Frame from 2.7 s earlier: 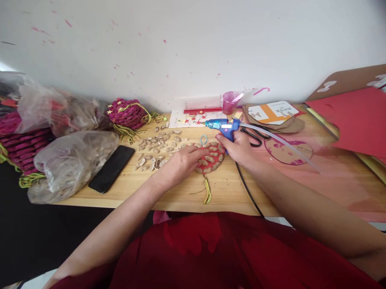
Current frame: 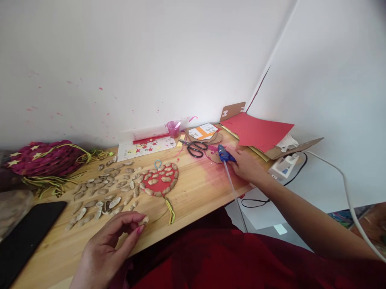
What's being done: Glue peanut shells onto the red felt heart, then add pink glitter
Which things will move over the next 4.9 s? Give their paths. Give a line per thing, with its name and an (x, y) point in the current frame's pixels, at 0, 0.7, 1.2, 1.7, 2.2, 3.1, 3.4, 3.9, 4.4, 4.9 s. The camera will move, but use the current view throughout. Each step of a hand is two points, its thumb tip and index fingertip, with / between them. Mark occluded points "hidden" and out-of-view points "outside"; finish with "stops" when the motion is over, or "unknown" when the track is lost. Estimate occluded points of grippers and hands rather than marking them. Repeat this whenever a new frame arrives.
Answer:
black scissors: (194, 147) (194, 147) (195, 146) (197, 154) (161, 196) (168, 205) (165, 212) (166, 213) (167, 215) (182, 206)
peanut shell: (145, 220) (147, 214) (133, 213) (121, 209) (150, 209) (141, 210) (141, 207) (144, 210) (147, 210) (163, 200)
left hand: (144, 227)/(143, 219) (146, 215)/(146, 208) (130, 220)/(129, 214) (121, 215)/(119, 208) (146, 221)/(149, 216) (139, 214)/(132, 205) (142, 213)/(136, 206) (147, 216)/(139, 211) (149, 214)/(140, 214) (164, 204)/(158, 199)
right hand: (230, 160)/(225, 148) (204, 154)/(201, 149) (198, 151)/(203, 149) (198, 160)/(205, 159) (149, 214)/(155, 211) (171, 220)/(183, 208) (170, 224)/(180, 212) (170, 225)/(182, 214) (170, 228)/(187, 217) (182, 218)/(200, 211)

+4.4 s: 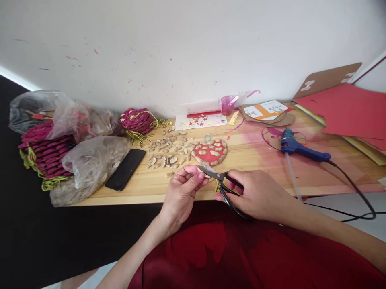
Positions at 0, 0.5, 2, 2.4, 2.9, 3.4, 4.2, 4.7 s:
black scissors: (222, 180) (235, 179) (253, 172) (252, 171) (253, 172) (261, 173) (259, 174) (268, 170)
peanut shell: (203, 171) (216, 168) (235, 157) (234, 157) (237, 161) (238, 162) (241, 167) (235, 159)
left hand: (205, 174)/(196, 172) (218, 171)/(211, 166) (238, 161)/(231, 154) (238, 161)/(229, 156) (240, 161)/(232, 156) (240, 165)/(233, 159) (241, 168)/(234, 162) (236, 160)/(229, 152)
right hand: (219, 194)/(236, 191) (230, 191)/(250, 192) (246, 183)/(264, 184) (246, 182)/(264, 185) (247, 181)/(264, 186) (253, 183)/(272, 186) (252, 185)/(272, 187) (255, 178)/(270, 184)

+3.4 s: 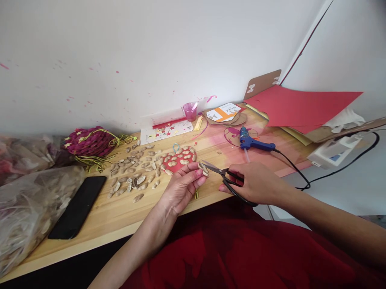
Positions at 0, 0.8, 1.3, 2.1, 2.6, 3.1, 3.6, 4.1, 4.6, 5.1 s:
black scissors: (224, 174) (224, 176) (229, 170) (218, 175) (209, 140) (207, 126) (206, 129) (207, 133) (204, 136) (205, 128)
peanut shell: (203, 169) (206, 173) (198, 167) (191, 163) (174, 168) (164, 183) (163, 185) stops
left hand: (204, 171)/(199, 166) (205, 174)/(200, 169) (199, 169)/(194, 160) (192, 165)/(184, 160) (173, 172)/(167, 166) (164, 185)/(158, 180) (163, 188)/(158, 182) stops
right hand: (220, 186)/(237, 183) (220, 187)/(237, 185) (220, 181)/(235, 182) (215, 187)/(231, 186) (211, 146)/(217, 148) (208, 131)/(214, 132) (210, 135)/(211, 129) (206, 137)/(211, 139) (209, 142)/(207, 140) (208, 133)/(208, 128)

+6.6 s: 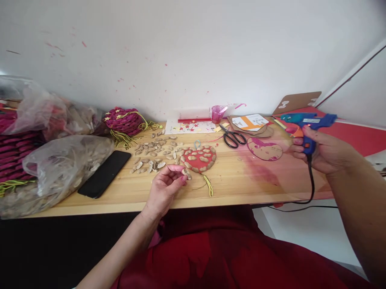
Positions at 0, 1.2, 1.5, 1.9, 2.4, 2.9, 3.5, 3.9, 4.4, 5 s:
blue hot glue gun: (309, 125) (225, 136) (227, 136) (227, 136) (227, 136) (227, 136) (227, 136) stops
peanut shell: (187, 173) (190, 181) (193, 175) (199, 162) stops
left hand: (187, 176)/(182, 169) (186, 184)/(188, 182) (187, 177)/(191, 176) (196, 162)/(199, 163) (194, 157)/(195, 159) (193, 155)/(188, 162) (193, 154)/(192, 158) (198, 160)/(201, 163) stops
right hand: (298, 123)/(302, 137) (216, 143)/(217, 147) (216, 143)/(219, 147) (216, 144)/(220, 149) (217, 145)/(218, 147) (218, 145)/(218, 147) stops

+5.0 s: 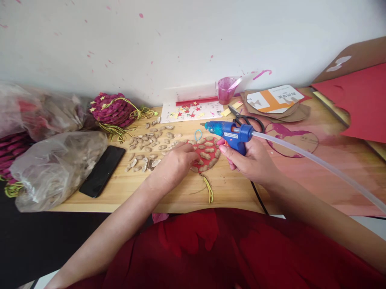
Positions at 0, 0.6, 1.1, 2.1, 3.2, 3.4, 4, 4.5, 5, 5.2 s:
blue hot glue gun: (231, 134) (231, 133) (231, 133) (247, 141) (236, 146) stops
peanut shell: (200, 161) hidden hidden (186, 129) (190, 137) stops
left hand: (196, 157)/(200, 162) (197, 161)/(198, 165) (193, 160)/(198, 164) (185, 131)/(181, 134) (190, 135)/(187, 136) stops
right hand: (219, 145)/(220, 147) (219, 145)/(224, 150) (220, 145)/(222, 147) (230, 148)/(229, 159) (223, 154)/(228, 167) (222, 155)/(229, 167) (221, 154)/(231, 168) stops

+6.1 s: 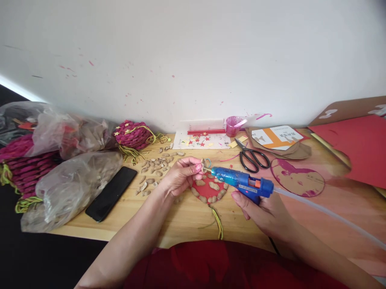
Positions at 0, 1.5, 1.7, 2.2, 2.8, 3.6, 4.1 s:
right hand: (234, 192)/(245, 207) (231, 193)/(245, 207) (232, 193)/(245, 206) (232, 193)/(240, 204) (236, 188)/(241, 200) (235, 188)/(245, 202) (236, 189)/(246, 202)

